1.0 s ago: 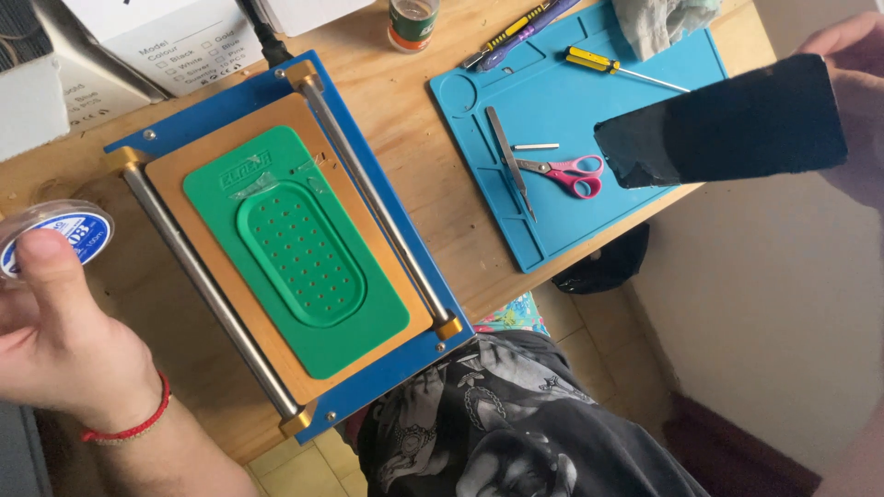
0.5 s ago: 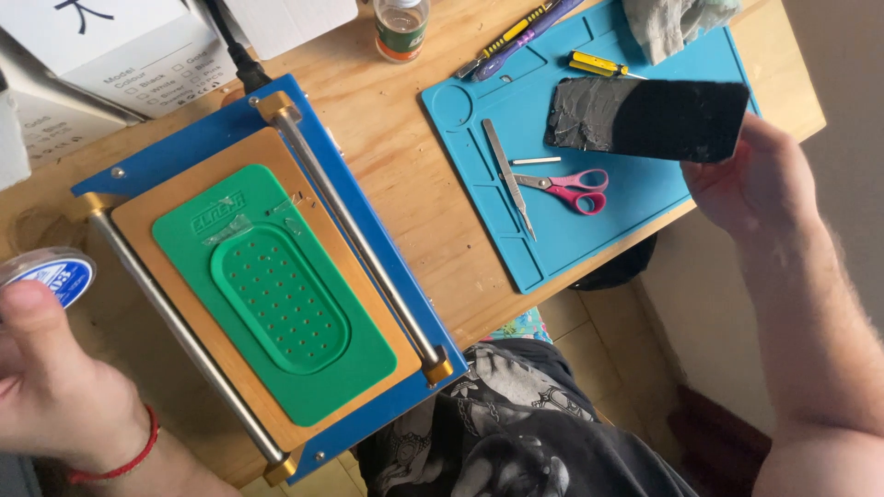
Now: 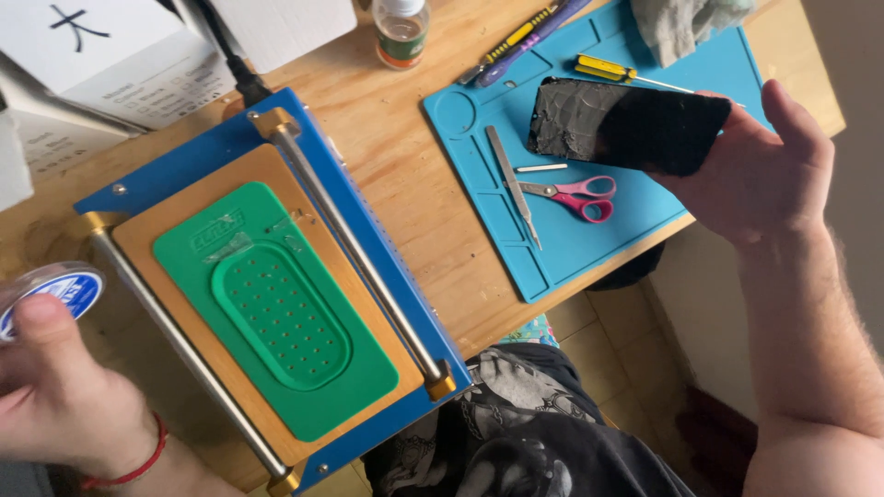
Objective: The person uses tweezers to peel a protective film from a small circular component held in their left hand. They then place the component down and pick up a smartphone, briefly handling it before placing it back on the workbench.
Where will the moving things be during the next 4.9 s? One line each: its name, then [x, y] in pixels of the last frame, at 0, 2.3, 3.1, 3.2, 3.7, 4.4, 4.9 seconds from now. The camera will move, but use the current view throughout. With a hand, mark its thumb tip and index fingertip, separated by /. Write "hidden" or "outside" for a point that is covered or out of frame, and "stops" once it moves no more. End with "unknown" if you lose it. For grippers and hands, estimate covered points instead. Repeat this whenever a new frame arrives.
cracked smartphone screen: [628, 126] [472, 206] stops

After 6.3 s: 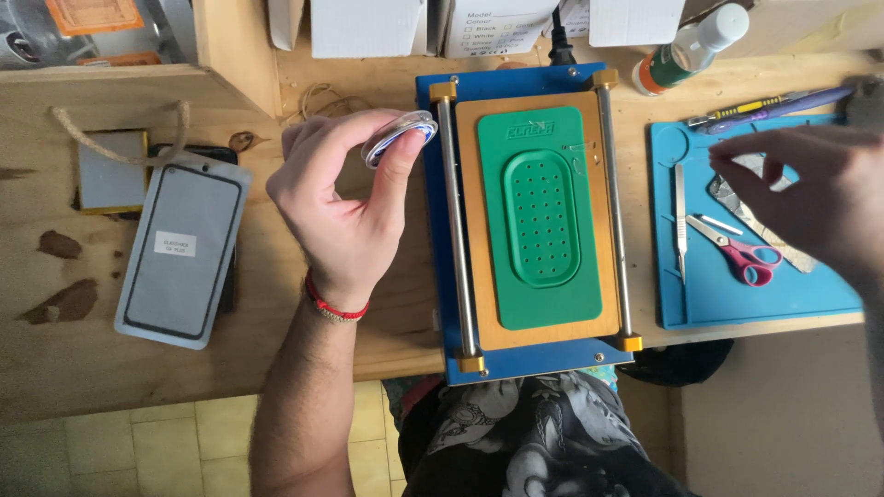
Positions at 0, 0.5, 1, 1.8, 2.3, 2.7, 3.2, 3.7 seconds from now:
right hand: [714, 166]/[718, 153] [625, 158]/[626, 144] [623, 155]/[637, 147] [641, 190]/[646, 184] [592, 177]/[593, 163] [726, 171]/[737, 165] [662, 140]/[669, 131] [538, 131]/[527, 116]

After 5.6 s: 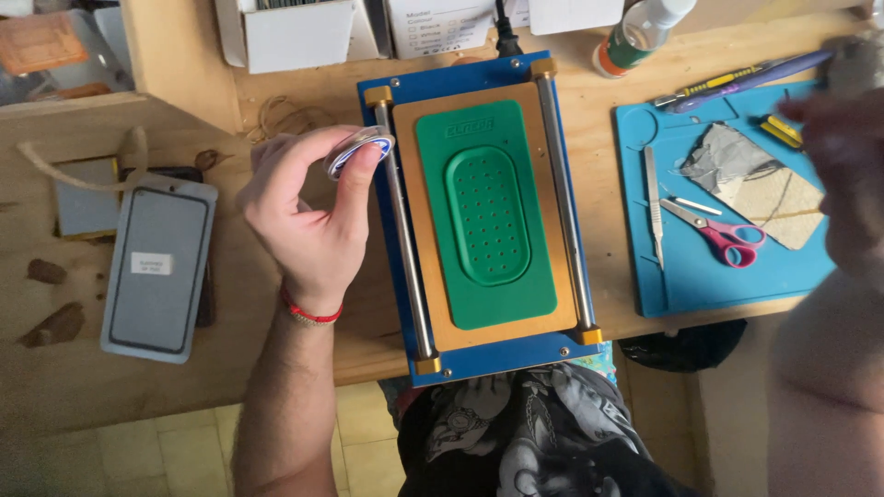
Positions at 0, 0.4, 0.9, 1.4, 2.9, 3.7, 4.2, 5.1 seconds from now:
small round wire spool with blue and white label: [359, 150] [343, 153] [412, 203] [427, 203] [457, 221] [458, 240] stops
thin metal tweezers or scalpel tool: [653, 204] [653, 204] [656, 211] [624, 217] [513, 222] [548, 242] [542, 244] [542, 237]
left hand: [370, 139]/[359, 139] [351, 142]/[344, 142] [424, 205]/[407, 193] [434, 199]/[427, 197] [457, 210]/[465, 206] [469, 239]/[469, 226] [466, 238]/[471, 230] [474, 255]/[470, 241]
right hand: [828, 128]/[807, 118] [666, 212]/[691, 210] [659, 232]/[681, 238] [673, 229]/[667, 247] [570, 269]/[550, 261] [575, 288]/[547, 262] [566, 304]/[545, 285] [563, 300]/[540, 280]

